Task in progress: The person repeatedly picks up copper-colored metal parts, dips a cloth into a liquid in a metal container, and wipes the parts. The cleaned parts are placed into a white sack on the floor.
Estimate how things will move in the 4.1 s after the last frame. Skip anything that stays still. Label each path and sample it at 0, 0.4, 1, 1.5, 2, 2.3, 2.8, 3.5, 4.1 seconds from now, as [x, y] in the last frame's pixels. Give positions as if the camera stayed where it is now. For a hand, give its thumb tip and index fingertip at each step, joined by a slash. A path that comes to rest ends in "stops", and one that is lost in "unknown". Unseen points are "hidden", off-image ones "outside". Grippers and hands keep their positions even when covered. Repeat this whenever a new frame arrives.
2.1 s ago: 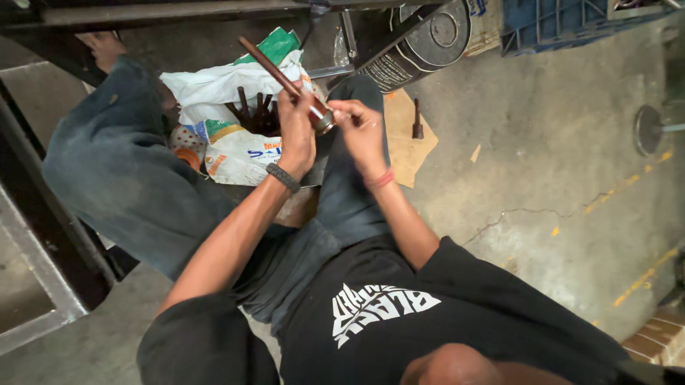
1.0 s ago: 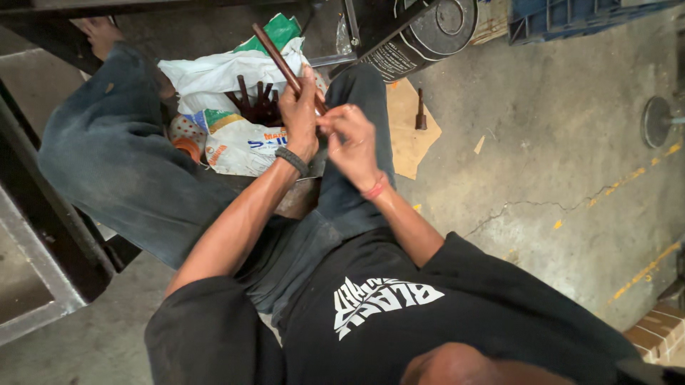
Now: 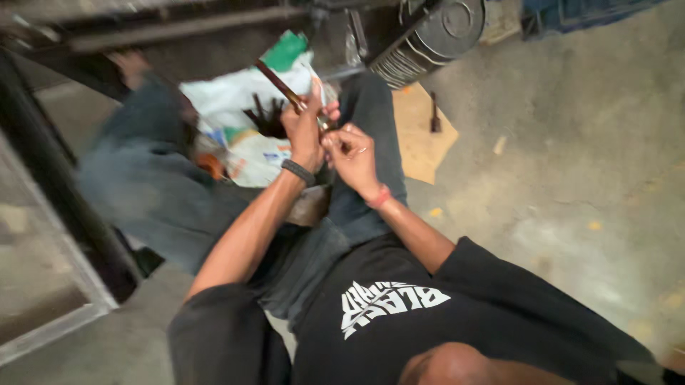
copper-colored metal part with long stem: [294, 98] [290, 112] [269, 97] [279, 116] hidden hidden hidden hidden hidden
copper-colored metal part with long stem: hidden outside outside outside outside outside outside [296, 56] [307, 104]
small wet cloth scrap: [325, 133] [318, 122] [329, 123] [330, 123] [331, 130] [324, 133] [318, 135] [340, 120] hidden
left hand: [314, 86]/[314, 101] [312, 109]/[301, 110] [278, 87]/[281, 91] [290, 125]/[286, 126] [290, 104]/[275, 91] outside outside [323, 73]/[307, 88] [328, 112]/[316, 123]
right hand: [327, 140]/[325, 137] [331, 124]/[327, 120] [331, 124]/[328, 126] [330, 123]/[329, 126] [328, 124]/[326, 120] [322, 119]/[321, 119] [320, 122]/[317, 123] [353, 121]/[345, 112] outside

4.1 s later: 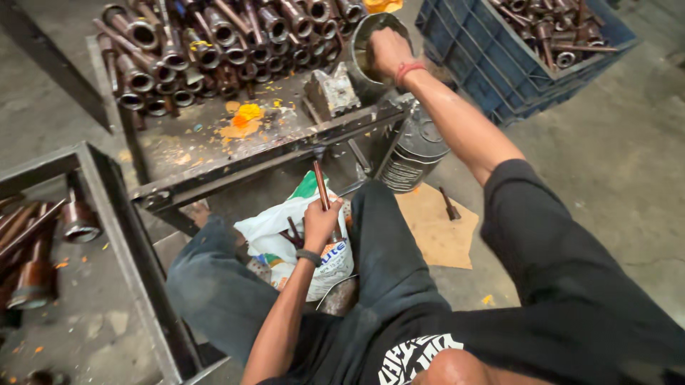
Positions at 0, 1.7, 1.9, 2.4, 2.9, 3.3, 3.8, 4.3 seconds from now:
copper-colored metal part with long stem: [324, 198] hidden [310, 198] [302, 207] [299, 209] [292, 202] [295, 196] [298, 200]
small wet cloth scrap: hidden hidden hidden hidden [327, 211] [328, 227] [332, 225] [339, 226]
left hand: [339, 199]/[333, 210] [338, 207]/[334, 201] [319, 193]/[320, 201] [316, 192]/[321, 196] [310, 194]/[314, 200] [300, 190]/[299, 197] [297, 184]/[309, 194] [303, 185]/[310, 193]
right hand: [374, 61]/[371, 56] [388, 39]/[395, 33] [375, 50]/[379, 45] [359, 194]/[349, 192] [334, 215]/[332, 215] [328, 225]/[326, 226] [335, 222]/[333, 221] [341, 224]/[341, 225]

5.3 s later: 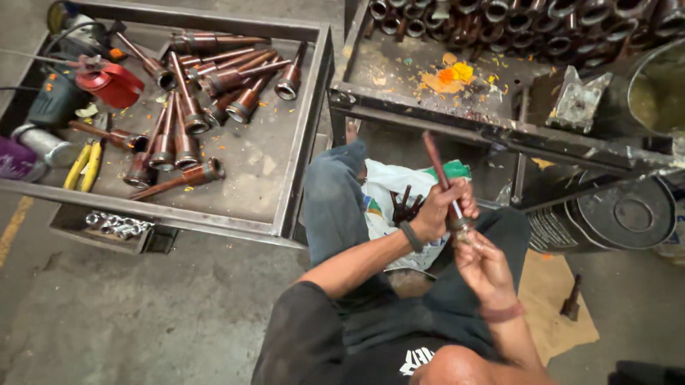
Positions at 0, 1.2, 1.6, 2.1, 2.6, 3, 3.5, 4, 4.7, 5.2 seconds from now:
copper-colored metal part with long stem: [445, 186] [441, 186] [437, 188] [435, 187] [478, 182] [463, 182] [451, 186] [446, 190] [440, 198] [439, 204]
small wet cloth scrap: [462, 234] [465, 224] [461, 222] [467, 219] [476, 227] [472, 228] [467, 224] [474, 221] [460, 239] [467, 224]
left hand: [462, 183]/[459, 194] [465, 182]/[461, 203] [458, 180]/[456, 201] [451, 178]/[454, 193] [483, 203]/[479, 179] [477, 208]/[470, 188] [477, 194]/[460, 195] [474, 193]/[454, 197] [466, 195]/[445, 206] [450, 187]/[451, 203]
right hand: [465, 237]/[461, 229] [471, 226]/[471, 224] [466, 222]/[465, 221] [468, 225]/[470, 215] [478, 231]/[475, 220] [476, 228]/[475, 219] [479, 228]/[472, 219] [483, 228]/[479, 220] [467, 234]/[462, 230] [472, 235]/[474, 231]

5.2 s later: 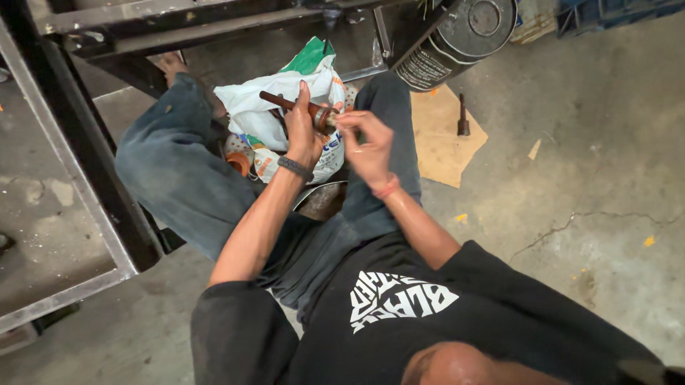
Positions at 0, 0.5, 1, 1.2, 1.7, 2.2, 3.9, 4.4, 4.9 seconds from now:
small wet cloth scrap: [333, 120] [341, 123] [345, 121] [349, 120] [341, 118] [336, 123] [328, 129] [324, 129] hidden
left hand: [299, 83]/[312, 100] [313, 113]/[307, 100] [311, 137]/[294, 129] [311, 137]/[309, 136] [324, 130]/[321, 122] [167, 189]/[111, 174] unknown
right hand: [344, 129]/[344, 124] [348, 122]/[349, 117] [353, 121]/[354, 116] [353, 120]/[353, 118] [348, 120]/[348, 116] [344, 120]/[345, 115] [333, 127]/[335, 122] [333, 125]/[334, 119] [331, 128]/[324, 123]

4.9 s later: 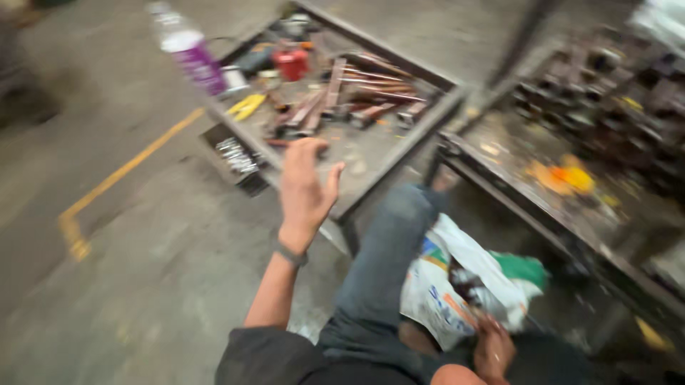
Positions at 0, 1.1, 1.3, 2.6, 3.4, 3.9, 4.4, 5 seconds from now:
copper-colored metal part with long stem: hidden [331, 117] [458, 129] [539, 125] [553, 145] [563, 162] [531, 163] [521, 163]
small wet cloth scrap: hidden hidden hidden outside outside outside [677, 224] [547, 213]
left hand: [339, 168]/[321, 147] [345, 142]/[333, 113] [427, 140]/[419, 115] [552, 147]/[552, 147] [560, 170]/[561, 165] [560, 175]/[572, 173] [544, 170]/[551, 159] [551, 171]/[544, 165]
right hand: [480, 323]/[481, 314] [494, 292]/[487, 294] [488, 306]/[480, 308] outside outside outside outside [539, 213]/[544, 212]

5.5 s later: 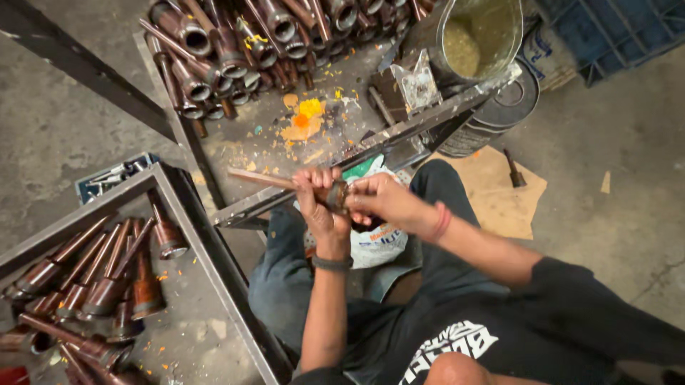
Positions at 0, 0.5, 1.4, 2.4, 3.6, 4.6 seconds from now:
copper-colored metal part with long stem: [291, 185] [297, 175] [299, 178] [313, 153] [298, 170] [307, 165]
small wet cloth scrap: [348, 199] [352, 203] [363, 175] [357, 158] [343, 187] [356, 162]
left hand: [291, 179]/[306, 180] [299, 177]/[311, 172] [324, 168]/[320, 170] [359, 166]/[330, 154] [305, 164]/[316, 161] [336, 162]/[326, 156]
right hand: [344, 205]/[347, 212] [353, 197]/[352, 202] [370, 183]/[369, 169] [358, 162]/[356, 159] [347, 178]/[345, 179] [368, 166]/[357, 163]

